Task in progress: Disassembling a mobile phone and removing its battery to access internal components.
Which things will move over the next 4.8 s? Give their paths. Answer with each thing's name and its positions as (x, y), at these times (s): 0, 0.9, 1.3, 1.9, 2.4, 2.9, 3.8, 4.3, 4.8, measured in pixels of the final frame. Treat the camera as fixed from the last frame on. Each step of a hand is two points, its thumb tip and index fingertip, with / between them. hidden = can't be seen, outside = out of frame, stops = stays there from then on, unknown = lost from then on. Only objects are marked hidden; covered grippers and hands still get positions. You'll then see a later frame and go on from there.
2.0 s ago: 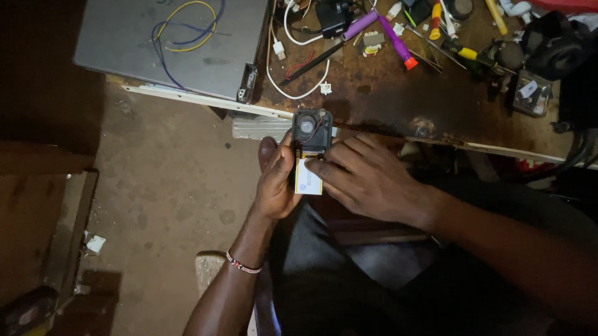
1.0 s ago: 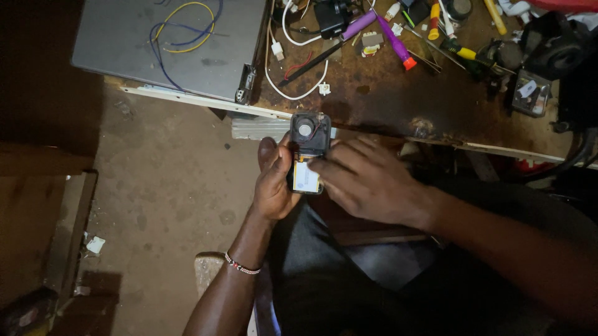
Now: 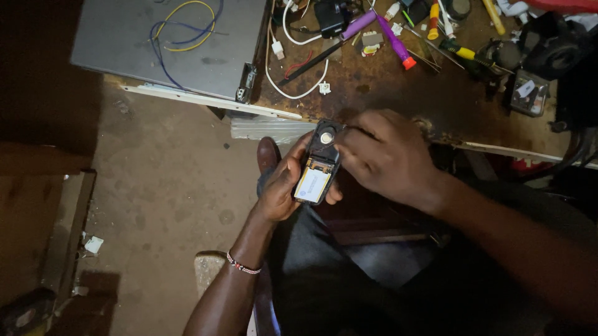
black mobile phone with open back: (319, 161) (325, 165) (326, 176) (323, 178) (322, 174) (323, 179) (318, 179) stops
white battery with yellow edges: (312, 184) (317, 189) (316, 198) (319, 201) (323, 198) (321, 200) (313, 201) stops
small round phone speaker: (326, 137) (329, 140) (325, 153) (320, 164) (320, 169) (320, 164) (321, 156) stops
left hand: (291, 162)/(324, 132) (312, 169)/(336, 133) (326, 164)/(342, 150) (337, 170)/(336, 171) (336, 172)/(338, 166) (332, 170)/(339, 168) (294, 148)/(332, 147) (284, 151)/(332, 139) (286, 150)/(333, 145)
right hand: (340, 146)/(341, 140) (354, 133)/(350, 119) (347, 146)/(341, 130) (344, 158)/(335, 146) (345, 163)/(330, 151) (347, 160)/(329, 151) (331, 161)/(327, 154) (327, 169)/(329, 158) (341, 157)/(333, 149)

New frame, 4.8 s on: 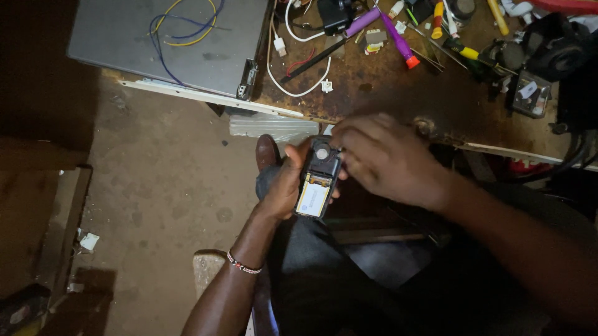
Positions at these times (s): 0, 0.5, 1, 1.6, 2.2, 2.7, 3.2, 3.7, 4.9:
left hand: (289, 149)/(336, 144) (299, 151)/(341, 149) (313, 152)/(340, 145) (309, 147)/(332, 145) (331, 167)/(334, 148) (327, 164)/(330, 148) (327, 163)/(330, 143) (323, 155)/(331, 153) (329, 156)/(334, 152)
right hand: (344, 157)/(336, 149) (348, 149)/(340, 141) (347, 147)/(343, 142) (348, 140)/(336, 135) (347, 146)/(340, 138) (338, 153)/(330, 144) (342, 150)/(337, 149) (342, 153)/(342, 153) (336, 156)/(342, 153)

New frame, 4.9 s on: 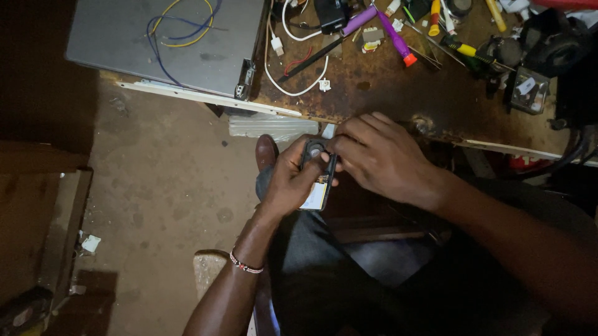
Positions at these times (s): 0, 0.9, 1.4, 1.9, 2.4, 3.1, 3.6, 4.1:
left hand: (327, 155)/(332, 151) (330, 153)/(330, 155) (330, 153)/(331, 153) (330, 153)/(333, 151) (321, 154)/(327, 152) (314, 160)/(324, 152) stops
right hand: (334, 154)/(339, 152) (337, 150)/(341, 148) (338, 149)/(336, 144) (337, 150)/(332, 136) (338, 148)/(328, 139) (341, 155)/(329, 152) (339, 159)/(333, 153) (342, 159)/(339, 151)

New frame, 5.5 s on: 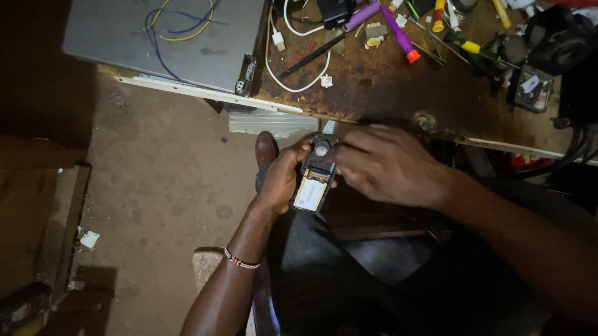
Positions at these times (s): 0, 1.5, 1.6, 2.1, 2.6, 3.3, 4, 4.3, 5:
small round phone speaker: (321, 149) hidden hidden hidden hidden (317, 148) (317, 170) (321, 172) (322, 169)
left hand: (310, 154)/(330, 144) (281, 133)/(337, 137) (280, 135)/(340, 141) (287, 134)/(337, 153) (298, 141)/(329, 156) (300, 136)/(327, 164) (292, 132)/(328, 147) (286, 128)/(326, 146) (287, 125)/(328, 145)
right hand: (340, 169)/(331, 157) (319, 180)/(323, 166) (319, 187)/(324, 169) (312, 190)/(323, 171) (311, 190)/(324, 165) (321, 161)/(323, 150) (315, 183)/(322, 175) (330, 148)/(340, 141) (331, 151)/(325, 144)

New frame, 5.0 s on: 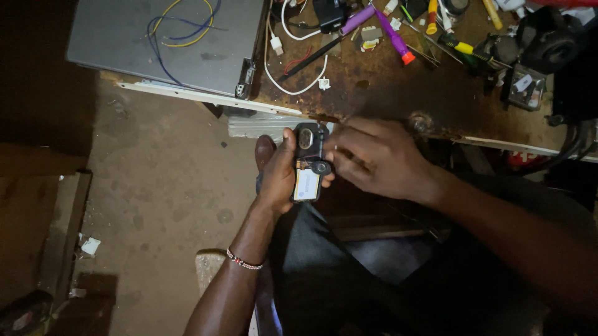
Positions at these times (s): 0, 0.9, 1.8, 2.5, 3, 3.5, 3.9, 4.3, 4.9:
black mobile phone with open back: (309, 161) (305, 158) (318, 168) (319, 169) (298, 157) (318, 163) (323, 166) (321, 165) (314, 168)
white battery with yellow edges: (306, 184) (306, 180) (315, 189) (316, 190) (302, 177) (317, 184) (319, 187) (319, 186) (313, 190)
small round phone speaker: (320, 167) (316, 147) (320, 145) (303, 138) (290, 132) (314, 141) (319, 146) (317, 145) (303, 146)
left hand: (286, 125)/(326, 143) (281, 127)/(287, 145) (297, 144)/(327, 145) (299, 142)/(324, 136) (269, 123)/(305, 137) (319, 148)/(322, 133) (329, 154)/(332, 147) (324, 152)/(329, 144) (316, 143)/(321, 146)
right hand: (329, 149)/(323, 142) (322, 154)/(331, 149) (326, 146)/(323, 140) (324, 152)/(322, 143) (317, 169)/(325, 152) (335, 142)/(341, 123) (329, 140)/(326, 130) (330, 139)/(338, 128) (335, 143)/(329, 131)

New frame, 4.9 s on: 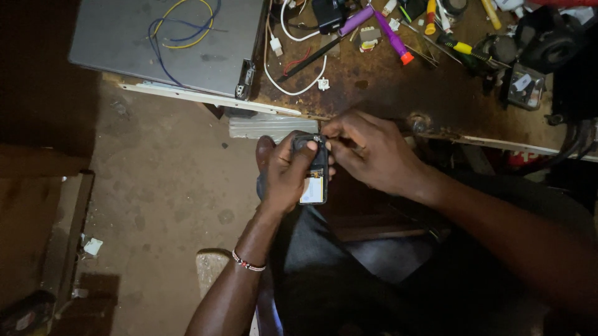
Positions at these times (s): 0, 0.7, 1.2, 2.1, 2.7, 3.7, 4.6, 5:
black mobile phone with open back: (312, 168) (315, 168) (315, 168) (317, 167) (318, 166) (305, 168) (296, 166) (295, 158)
white battery with yellow edges: (312, 189) (316, 190) (318, 189) (320, 187) (320, 185) (308, 188) (298, 188) (298, 180)
soldering iron with purple handle: (339, 35) (339, 35) (339, 35) (339, 35) (339, 35) (339, 35) (355, 26) hidden
left hand: (315, 143)/(319, 146) (324, 146)/(327, 150) (320, 145)/(324, 150) (327, 155)/(327, 153) (325, 152)/(329, 150) (305, 140)/(311, 143) (292, 137)/(297, 134) (297, 132)/(298, 129)
right hand: (333, 142)/(327, 131) (325, 147)/(329, 136) (332, 150)/(332, 139) (333, 159)/(330, 146) (334, 157)/(332, 147) (344, 81)/(324, 65) (347, 54)/(337, 42) unknown

